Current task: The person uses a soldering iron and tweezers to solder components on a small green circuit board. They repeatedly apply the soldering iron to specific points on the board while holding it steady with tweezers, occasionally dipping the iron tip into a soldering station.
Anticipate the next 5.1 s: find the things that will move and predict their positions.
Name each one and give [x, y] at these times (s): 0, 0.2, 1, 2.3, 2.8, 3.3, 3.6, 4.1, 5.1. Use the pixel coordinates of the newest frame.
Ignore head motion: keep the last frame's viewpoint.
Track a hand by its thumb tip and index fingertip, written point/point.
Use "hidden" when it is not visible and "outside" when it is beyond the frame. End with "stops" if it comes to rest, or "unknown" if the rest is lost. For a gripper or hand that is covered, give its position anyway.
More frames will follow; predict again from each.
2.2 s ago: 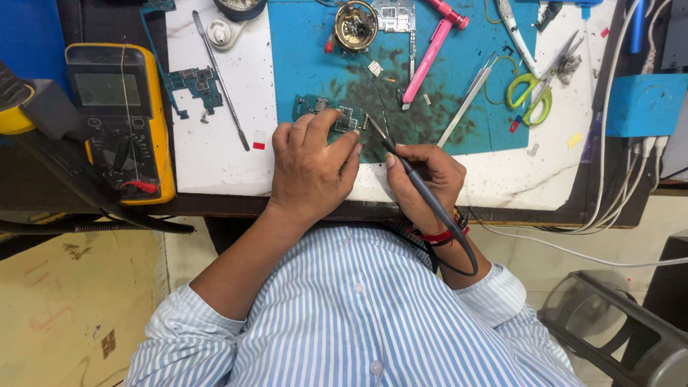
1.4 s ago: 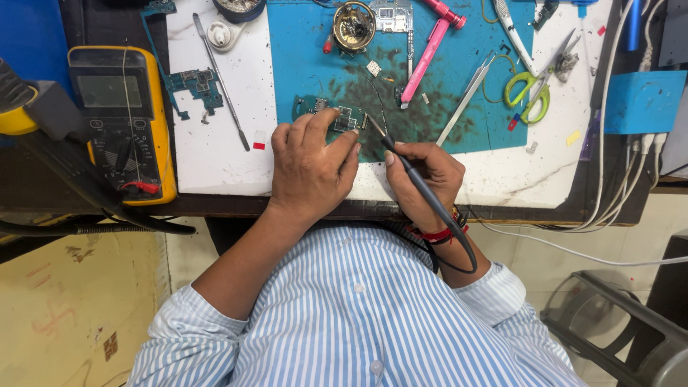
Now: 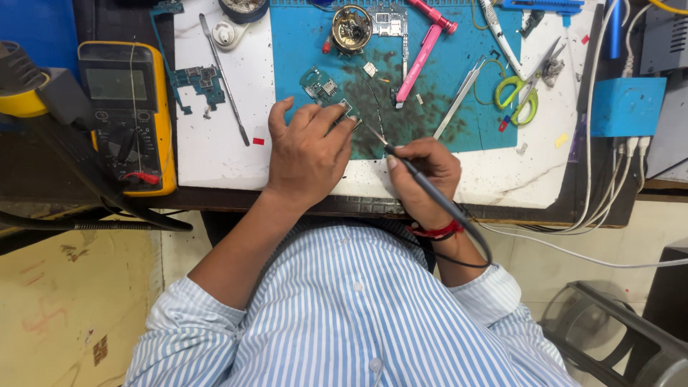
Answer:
black soldering iron: [417, 176] [407, 180] [405, 180] [405, 179] [405, 180] stops
right hand: [393, 159]/[400, 150] [384, 159]/[390, 153] [381, 158]/[386, 151] [383, 158]/[387, 148] [382, 158]/[385, 150] stops

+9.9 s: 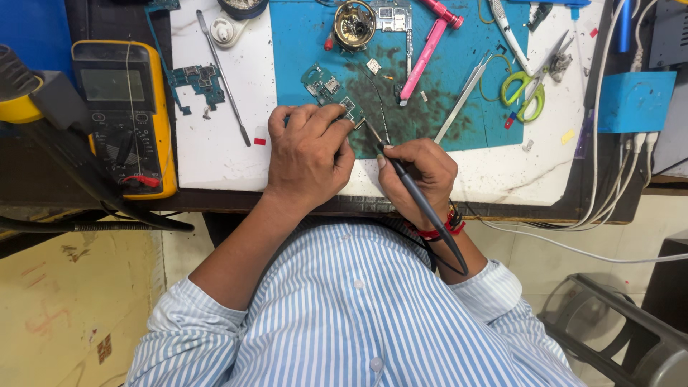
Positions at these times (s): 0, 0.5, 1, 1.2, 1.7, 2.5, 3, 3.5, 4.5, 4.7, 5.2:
small green circuit board: [332, 94] [331, 95] [332, 114] [348, 122] [348, 123] [346, 119] [346, 117] [346, 118] [352, 121] stops
left hand: [345, 141]/[348, 126] [344, 142]/[348, 125] [347, 143]/[349, 95] [348, 141]/[347, 94] [349, 138]/[347, 101] [349, 139]/[351, 125] [349, 139]/[350, 125] [349, 138]/[350, 124] [350, 136]/[349, 117] stops

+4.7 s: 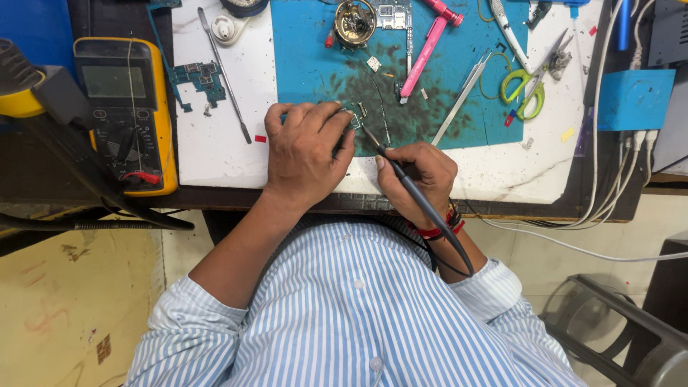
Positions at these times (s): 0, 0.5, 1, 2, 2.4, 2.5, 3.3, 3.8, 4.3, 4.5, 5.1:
black soldering iron: [407, 183] [407, 182] [406, 179] [403, 183] [400, 184] [401, 182] [401, 182] [401, 182] [401, 186] [408, 182] [463, 185]
right hand: [383, 156]/[392, 152] [382, 156]/[391, 152] [383, 154]/[391, 150] [378, 160]/[387, 155] [377, 160]/[386, 154] [377, 159]/[385, 154] [377, 159]/[385, 154] [377, 159]/[386, 153] [377, 161]/[386, 154] [384, 155]/[393, 149] [431, 139]/[434, 132]

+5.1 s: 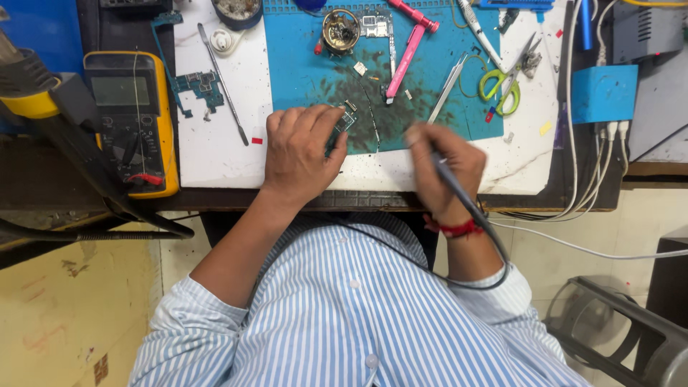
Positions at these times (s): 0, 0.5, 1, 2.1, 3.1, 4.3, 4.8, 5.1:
black soldering iron: [449, 177] [450, 133] [392, 170] [407, 157] [411, 161] [396, 177] stops
small green circuit board: [342, 126] [343, 121] [333, 121] [333, 121] [333, 121] [349, 112] stops
metal tweezers: [448, 89] [438, 87] [360, 146] hidden [260, 96] [314, 117] stops
left hand: [343, 137]/[340, 110] [351, 140]/[348, 112] [338, 146]/[348, 127] outside/[216, 15] [302, 91]/[302, 91] [350, 119]/[345, 114] stops
right hand: [417, 135]/[420, 130] [441, 109]/[462, 96] [373, 156]/[385, 144] [378, 129]/[395, 105] [393, 141]/[407, 111] [373, 153]/[382, 146] stops

